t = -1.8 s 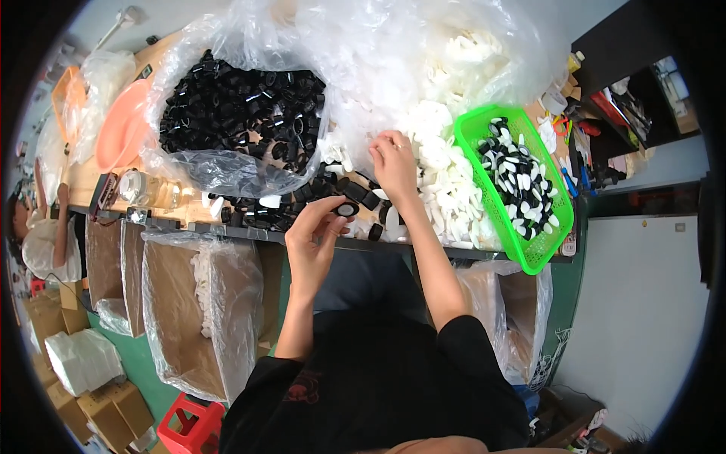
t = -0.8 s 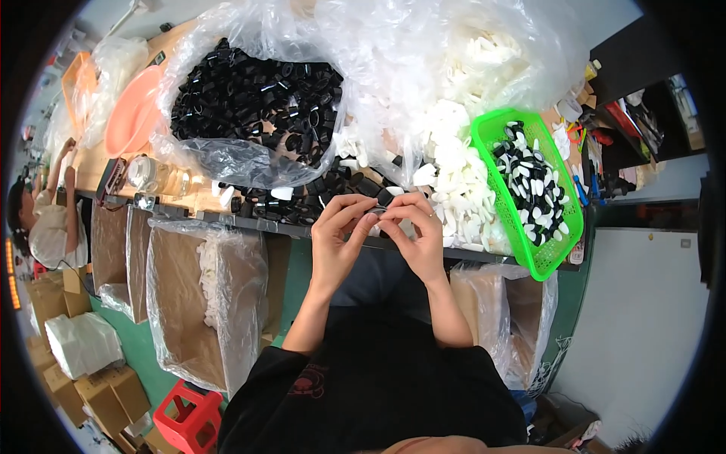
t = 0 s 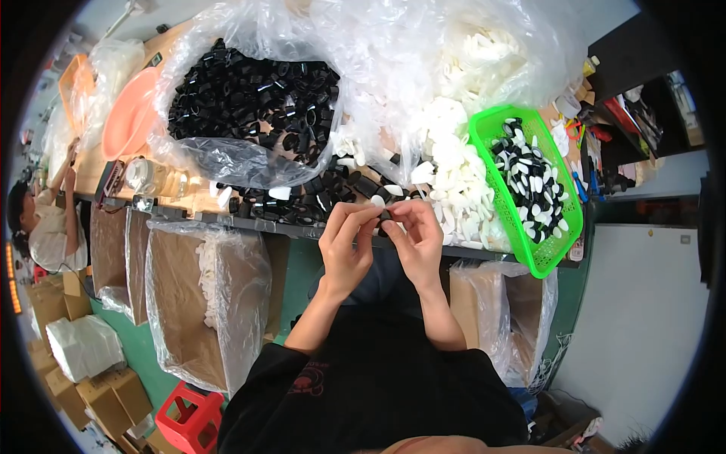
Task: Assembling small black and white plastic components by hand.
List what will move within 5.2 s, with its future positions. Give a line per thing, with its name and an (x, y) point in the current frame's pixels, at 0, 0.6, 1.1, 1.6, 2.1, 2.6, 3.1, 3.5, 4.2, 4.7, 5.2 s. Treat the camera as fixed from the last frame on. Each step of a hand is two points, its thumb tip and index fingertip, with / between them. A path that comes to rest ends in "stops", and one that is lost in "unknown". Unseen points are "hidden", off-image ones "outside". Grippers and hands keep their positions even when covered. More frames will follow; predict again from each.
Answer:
black plastic cap: hidden hidden (316, 183) (337, 199) (347, 200) (348, 201) (359, 203) (380, 205) (386, 212) (395, 215) (408, 206)
black cap with white tip: hidden hidden hidden hidden (395, 160) (524, 168) hidden hidden hidden hidden hidden
white plastic tip: hidden hidden hidden hidden hidden hidden hidden (407, 208) (400, 216) (375, 211) (392, 216)
left hand: (371, 219)/(376, 208) (289, 149)/(286, 141) (322, 190)/(311, 172) (338, 206)/(335, 182) (344, 205)/(347, 184) (343, 205)/(347, 186) (352, 209)/(353, 191) (370, 207)/(376, 190) (373, 209)/(372, 195) (361, 207)/(356, 194) (394, 217)/(388, 222)
right hand: (384, 225)/(395, 209) (529, 200)/(539, 187) (396, 152)/(390, 144) (395, 151)/(392, 142) (389, 166)/(398, 156) (515, 169)/(527, 159) (426, 175)/(422, 167) (403, 208)/(418, 200) (383, 226)/(412, 200) (392, 226)/(405, 215) (407, 219)/(411, 206)

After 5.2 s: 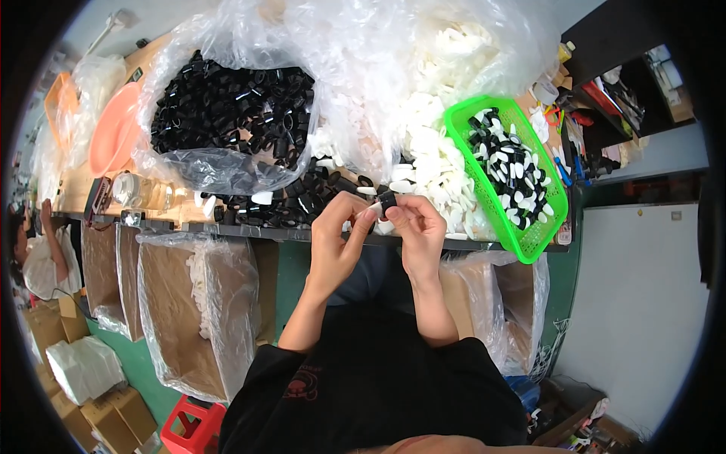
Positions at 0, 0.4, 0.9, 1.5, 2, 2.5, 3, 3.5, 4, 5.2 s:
black plastic cap: (387, 201) (386, 200) (380, 209) (376, 212) (300, 206) (316, 203) (348, 208) (364, 216) (368, 215) (358, 191)
white plastic tip: (372, 211) (368, 211) (359, 217) (376, 213) (300, 206) (316, 203) (349, 208) hidden hidden hidden
left hand: (373, 212)/(368, 218) (360, 211)/(358, 217) (365, 217)/(364, 220) (356, 220)/(356, 194) (296, 210)/(297, 193) (315, 212)/(306, 193) (346, 218)/(343, 197) (363, 228)/(361, 205) (365, 229)/(364, 204) (354, 206)/(348, 182)
right hand: (387, 214)/(390, 200) (385, 212)/(386, 201) (381, 219)/(380, 208) (373, 222)/(385, 199) (382, 204)/(379, 197) (344, 209)/(338, 198) (388, 199)/(392, 191) (377, 221)/(381, 218) (377, 222)/(371, 218) (371, 199)/(373, 190)

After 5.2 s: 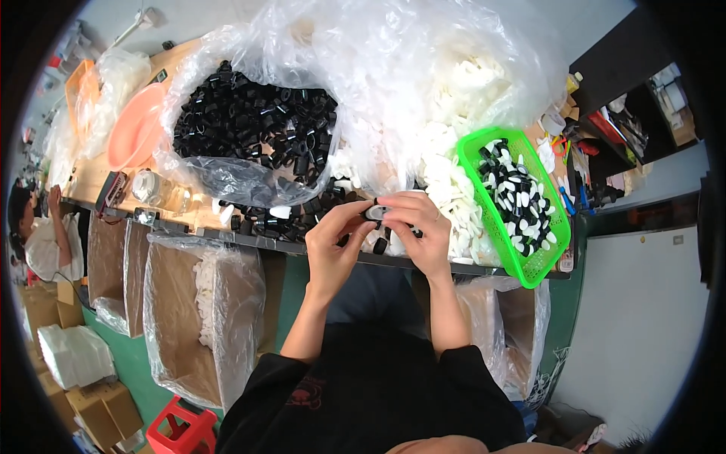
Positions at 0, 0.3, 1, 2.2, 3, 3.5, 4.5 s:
black plastic cap: (375, 212) (387, 216) (450, 204) hidden hidden hidden hidden
black plastic cap: hidden hidden hidden (333, 193) (387, 225) (392, 224) (408, 220)
white plastic tip: hidden hidden hidden (413, 199) (407, 229) (406, 230) (389, 224)
left hand: (370, 226)/(367, 203) (372, 228)/(372, 210) (334, 179)/(337, 178) (326, 200)/(331, 183) (382, 231)/(382, 211) (385, 230)/(388, 214) (366, 221)/(366, 210)
right hand: (388, 220)/(391, 212) (379, 233)/(380, 225) (458, 216)/(461, 205) (426, 202)/(421, 196) (403, 233)/(415, 215) (398, 232)/(410, 215) (403, 233)/(412, 223)

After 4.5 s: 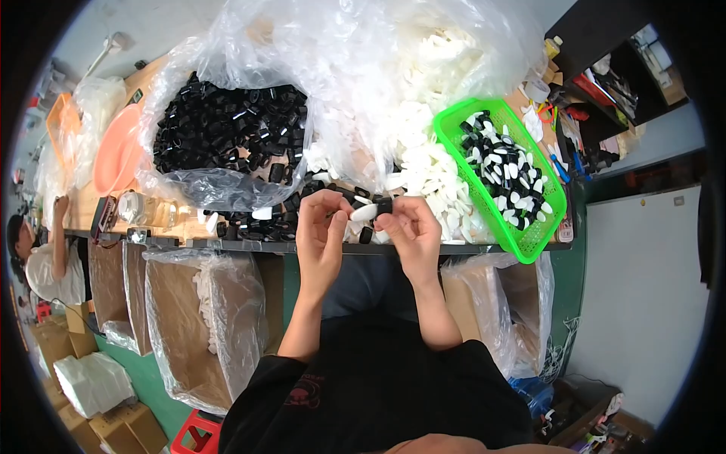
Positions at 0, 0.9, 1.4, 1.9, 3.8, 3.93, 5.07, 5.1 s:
black plastic cap: (383, 205) (380, 210) (379, 224) (380, 223) (314, 207) (327, 208) (335, 210) (336, 210)
white plastic tip: (364, 212) (364, 220) (364, 224) (364, 228) (313, 207) (327, 208) (335, 210) (336, 210)
left hand: (340, 211)/(339, 200) (361, 218)/(362, 219) (369, 233)/(366, 210) (368, 233)/(366, 221) (310, 215)/(307, 199) (323, 216)/(321, 199) (332, 219)/(329, 201) (334, 220)/(331, 201)
right hand: (380, 220)/(389, 208) (382, 221)/(381, 212) (377, 235)/(387, 221) (377, 235)/(392, 219) (368, 198)/(370, 192) (374, 199)/(374, 192) (377, 207)/(368, 202) (381, 206)/(370, 201)

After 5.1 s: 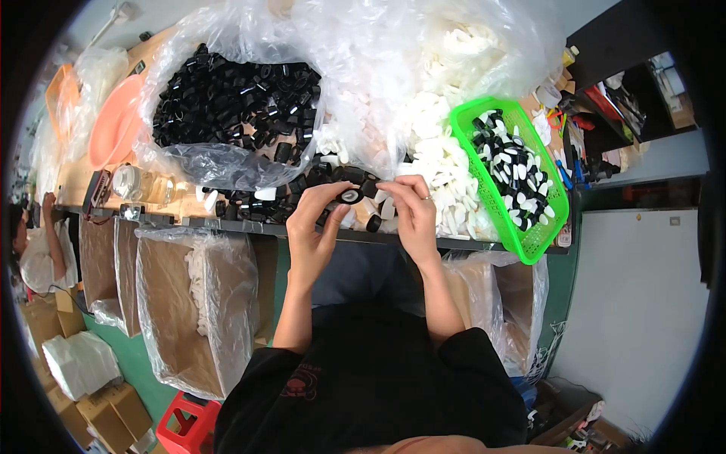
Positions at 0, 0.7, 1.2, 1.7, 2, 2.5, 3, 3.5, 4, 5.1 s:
black plastic cap: (351, 195) (378, 212) (379, 212) (339, 199) (345, 195) (358, 191) (360, 199) (370, 196) hidden hidden
white plastic tip: (351, 195) hidden hidden (339, 199) (345, 195) (353, 191) (360, 187) (368, 184) hidden hidden
left hand: (347, 205)/(347, 185) (374, 220)/(377, 197) (375, 224)/(377, 199) (336, 211)/(334, 190) (341, 205)/(339, 187) (355, 201)/(352, 183) (355, 204)/(354, 189) (360, 201)/(360, 191) (288, 151)/(282, 141) (373, 212)/(378, 187)
right hand: (394, 195)/(383, 188) (388, 212)/(392, 210) (387, 217)/(387, 212) (409, 168)/(405, 162) (386, 156)/(377, 148) (382, 185)/(378, 178) (367, 202)/(366, 190) (372, 201)/(374, 188) (496, 186)/(507, 172) (395, 205)/(402, 197)

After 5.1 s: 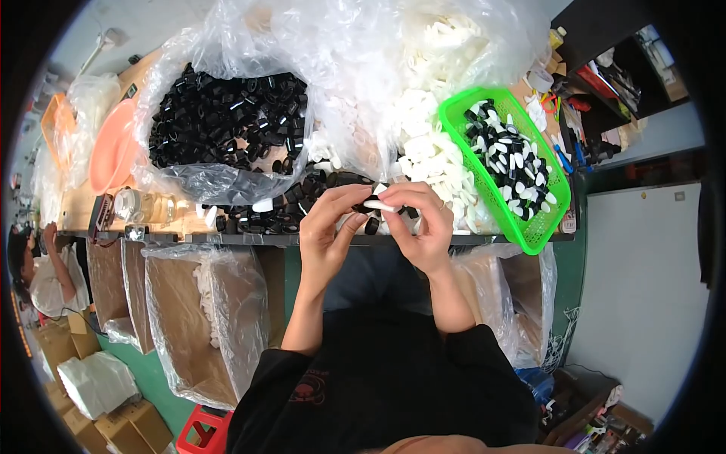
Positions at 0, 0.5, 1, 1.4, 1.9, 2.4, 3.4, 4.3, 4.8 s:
black plastic cap: (365, 204) (367, 207) (362, 211) (373, 204) (377, 203) (380, 198) (378, 206) (327, 193) (315, 200)
white plastic tip: (380, 205) (374, 208) (378, 215) (355, 206) (360, 209) (362, 206) (366, 213) (330, 204) (315, 200)
left hand: (364, 216)/(366, 192) (363, 217)/(370, 192) (351, 212)/(355, 184) (348, 207)/(344, 184) (356, 208)/(358, 211) (363, 207)/(363, 214) (369, 215)/(369, 199) (318, 210)/(324, 200) (319, 207)/(312, 190)
right hand: (385, 207)/(390, 199) (378, 211)/(381, 204) (366, 224)/(380, 193) (371, 222)/(399, 195) (378, 221)/(381, 202) (385, 210)/(380, 194) (379, 218)/(387, 202) (374, 178)/(373, 172) (395, 196)/(395, 192)

